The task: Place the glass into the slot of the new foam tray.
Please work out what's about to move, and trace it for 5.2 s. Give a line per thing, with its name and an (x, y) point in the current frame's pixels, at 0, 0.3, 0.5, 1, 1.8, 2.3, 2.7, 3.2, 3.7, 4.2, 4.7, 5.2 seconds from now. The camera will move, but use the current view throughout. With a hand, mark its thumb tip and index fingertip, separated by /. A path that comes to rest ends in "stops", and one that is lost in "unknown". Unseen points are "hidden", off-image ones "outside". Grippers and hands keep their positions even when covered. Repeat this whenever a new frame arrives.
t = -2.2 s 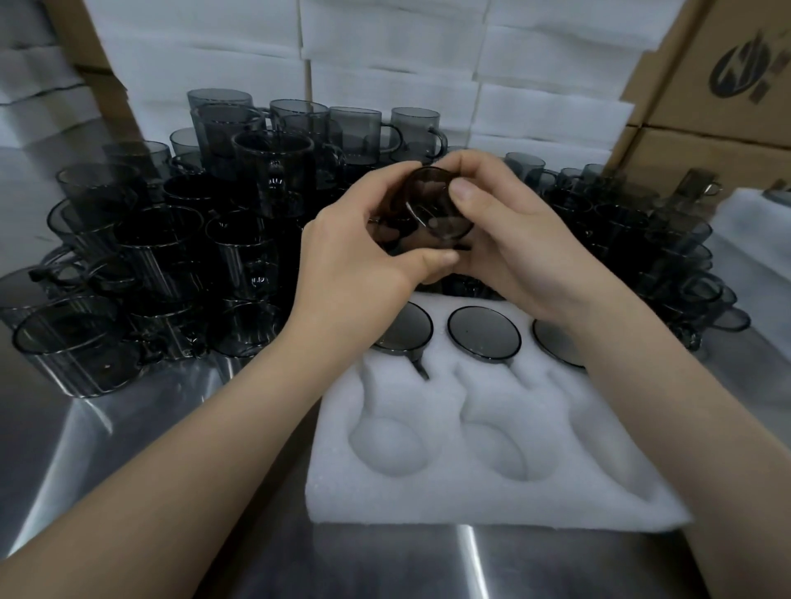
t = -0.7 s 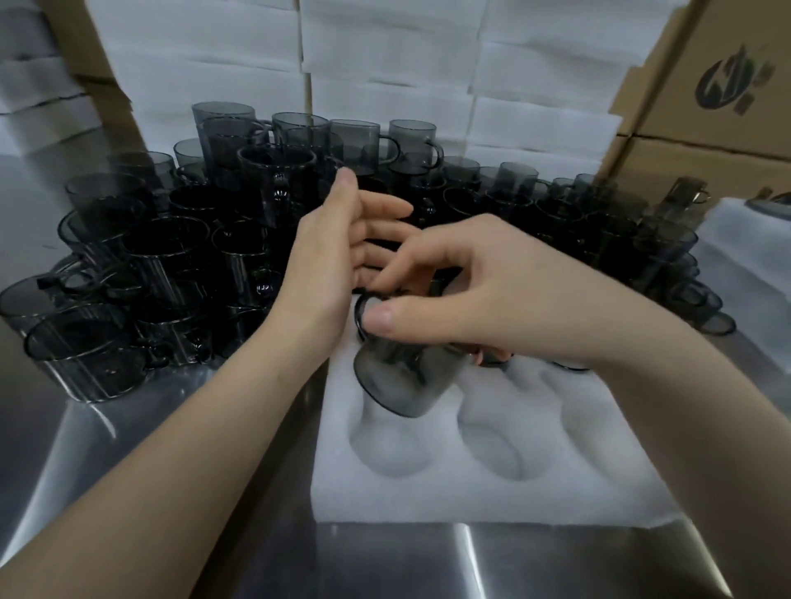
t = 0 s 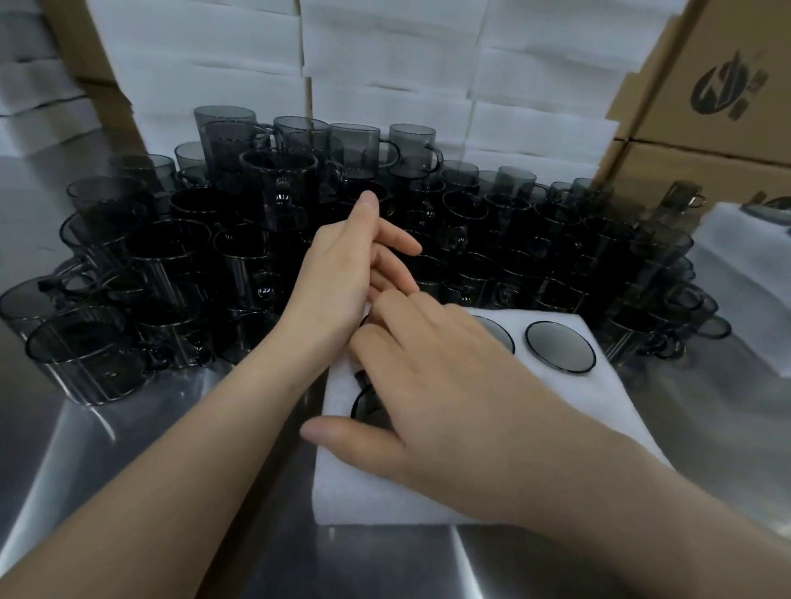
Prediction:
smoked glass mug: (374, 410) (375, 413) (374, 414) (395, 420) stops
smoked glass mug: (513, 282) (513, 282) (513, 282) (518, 281) (469, 213) (427, 237) (422, 242) (438, 251) (426, 215) (440, 255) (453, 233) (469, 229)
left hand: (364, 191)/(420, 251) (362, 193)/(417, 252) (369, 198)/(419, 252) (498, 339)/(481, 315) (524, 377)/(493, 300) (464, 273)/(427, 204) (457, 273)/(428, 203) (469, 289)/(447, 205) (454, 247)/(437, 199) (465, 290)/(454, 251) (461, 266)/(446, 213) (461, 266)/(466, 201)
right hand: (313, 403)/(373, 385) (322, 399)/(336, 325) (313, 405)/(330, 327) (517, 298)/(545, 298) (479, 197)/(491, 211) (447, 232)/(442, 195) (428, 271)/(436, 218) (438, 216)/(468, 228) (465, 222)/(435, 190) (428, 230)/(453, 226) (483, 183)/(461, 196) (520, 164)/(502, 204)

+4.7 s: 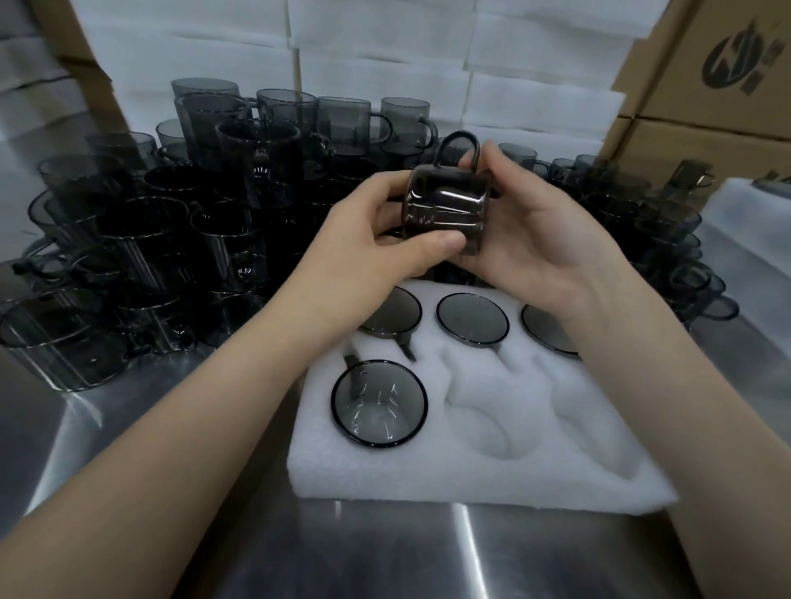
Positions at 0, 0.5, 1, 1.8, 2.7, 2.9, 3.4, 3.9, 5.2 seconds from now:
smoked glass mug: (445, 207) (460, 202) (443, 239) (414, 175) (435, 236) (446, 241) (430, 210) (448, 235) (441, 217)
left hand: (453, 242)/(438, 187) (451, 242)/(459, 173) (446, 285)/(461, 166) (390, 179)/(411, 160) (461, 281)/(441, 167) (469, 287)/(466, 174) (441, 265)/(435, 190) (466, 276)/(451, 171) (445, 261)/(449, 164)
right hand: (476, 153)/(454, 168) (516, 129)/(495, 172) (450, 187)/(501, 231) (472, 175)/(451, 186) (422, 202)/(453, 196) (443, 162)/(467, 195) (455, 206)/(432, 184) (465, 159)/(471, 199) (405, 237)/(407, 166)

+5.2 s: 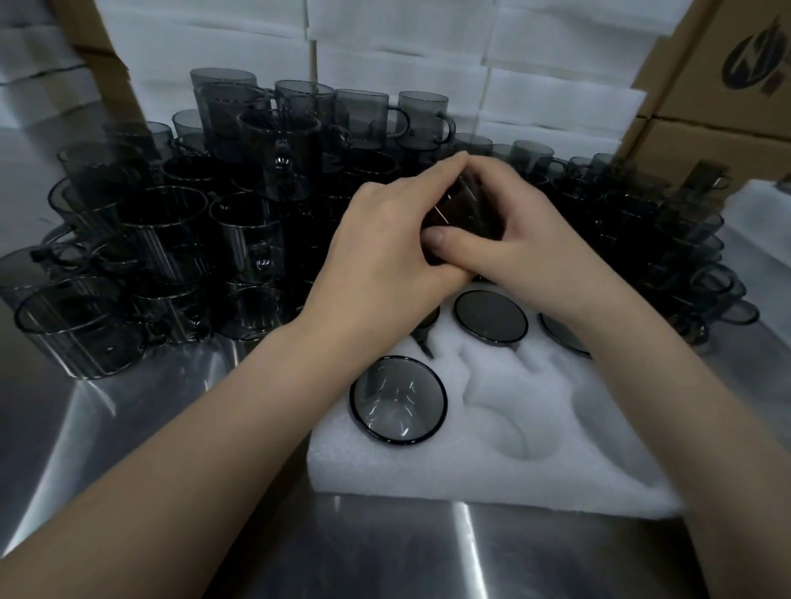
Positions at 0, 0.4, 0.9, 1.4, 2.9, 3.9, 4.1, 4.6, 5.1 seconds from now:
smoked glass mug: (462, 212) (448, 216) (470, 210) (460, 210) (474, 228) (450, 200) (483, 207) (520, 360) (513, 406)
left hand: (465, 258)/(472, 159) (497, 252)/(473, 145) (495, 260)/(475, 145) (477, 259)/(463, 130) (504, 267)/(472, 136) (438, 254)/(437, 115) (498, 256)/(444, 100) (437, 245)/(447, 252) (426, 250)/(438, 259)
right hand: (427, 231)/(428, 160) (466, 171)/(426, 168) (489, 153)/(442, 172) (483, 143)/(427, 173) (472, 175)/(476, 175) (426, 225)/(434, 147) (449, 236)/(445, 167) (544, 426)/(427, 299) (551, 548)/(417, 330)

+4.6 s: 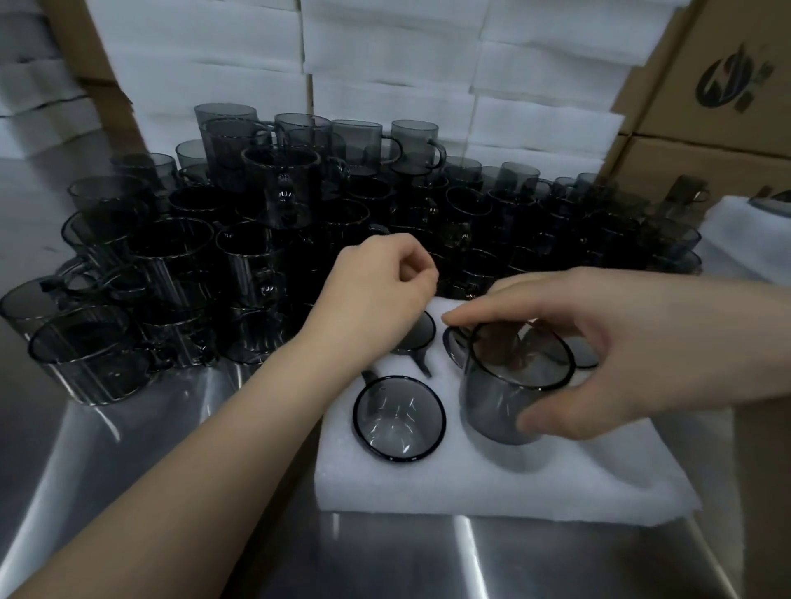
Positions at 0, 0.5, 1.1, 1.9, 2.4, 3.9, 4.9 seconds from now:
smoked glass mug: (513, 377) (508, 420) (507, 428) stops
smoked glass mug: hidden hidden hidden (408, 271) (400, 272) (459, 182) (435, 203)
left hand: (431, 267)/(441, 274) (421, 271)/(433, 280) (424, 275)/(433, 287) (405, 278)/(394, 272) (403, 270)/(398, 258) (419, 268)/(397, 237) (471, 263)/(412, 208)
right hand: (535, 442)/(424, 322) (545, 556)/(415, 351) (475, 420)/(450, 367) (404, 292)/(391, 287) (415, 292)/(402, 289) (482, 186)/(487, 187) (466, 223)/(473, 206)

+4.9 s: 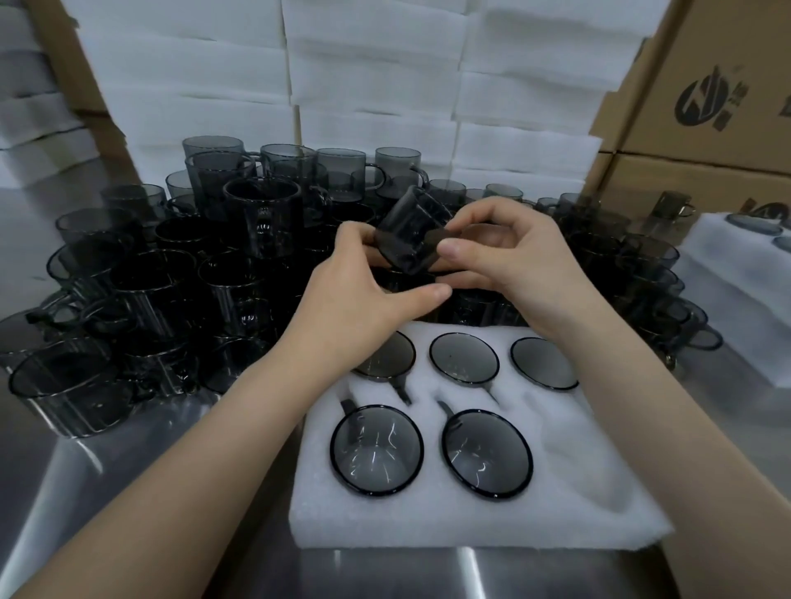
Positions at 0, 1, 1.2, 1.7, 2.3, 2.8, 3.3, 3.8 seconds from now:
smoked glass mug: (413, 231) (428, 249) (425, 254) (422, 241) (435, 260) (429, 247) (416, 236) (413, 234)
left hand: (449, 288)/(393, 235) (441, 292)/(420, 238) (447, 288)/(420, 238) (448, 275)/(406, 240) (446, 311)/(439, 248) (455, 285)/(433, 240) (460, 266)/(420, 216) (395, 188)/(426, 224)
right hand: (443, 249)/(449, 233) (423, 272)/(413, 207) (426, 271)/(411, 208) (427, 238)/(451, 231) (427, 294)/(411, 231) (450, 232)/(449, 197) (452, 229)/(462, 268) (459, 224)/(438, 233)

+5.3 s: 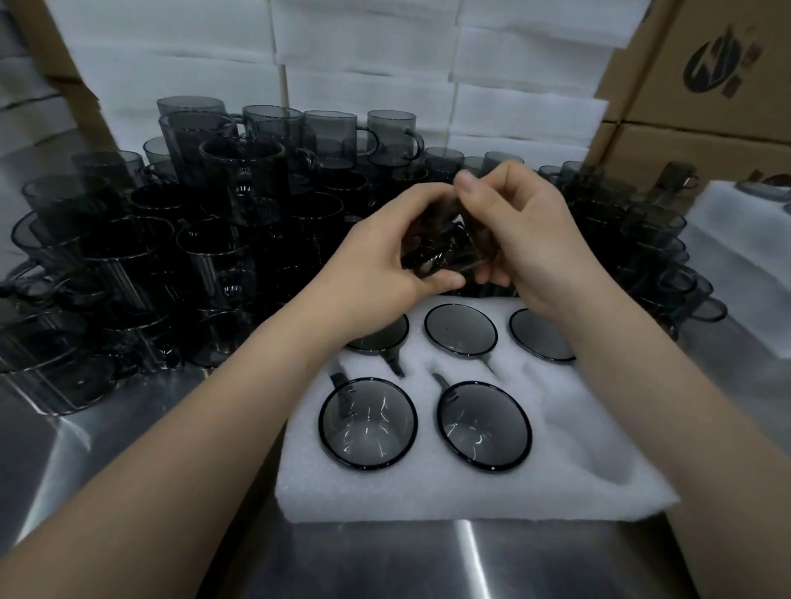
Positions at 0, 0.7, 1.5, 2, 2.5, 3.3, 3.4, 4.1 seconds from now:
smoked glass mug: (442, 238) (442, 229) (438, 220) (432, 222) (453, 224) (441, 223) (444, 220) (468, 225)
left hand: (460, 281)/(466, 196) (455, 267)/(459, 196) (456, 266)/(448, 196) (463, 255)/(450, 178) (463, 260)/(452, 162) (463, 251)/(441, 157) (461, 252)/(445, 149) (487, 284)/(490, 169)
right hand: (454, 171)/(476, 202) (454, 185)/(468, 197) (407, 233)/(413, 193) (429, 189)/(405, 184) (458, 173)/(416, 173) (446, 170)/(409, 189) (450, 164)/(410, 179) (469, 157)/(415, 173)

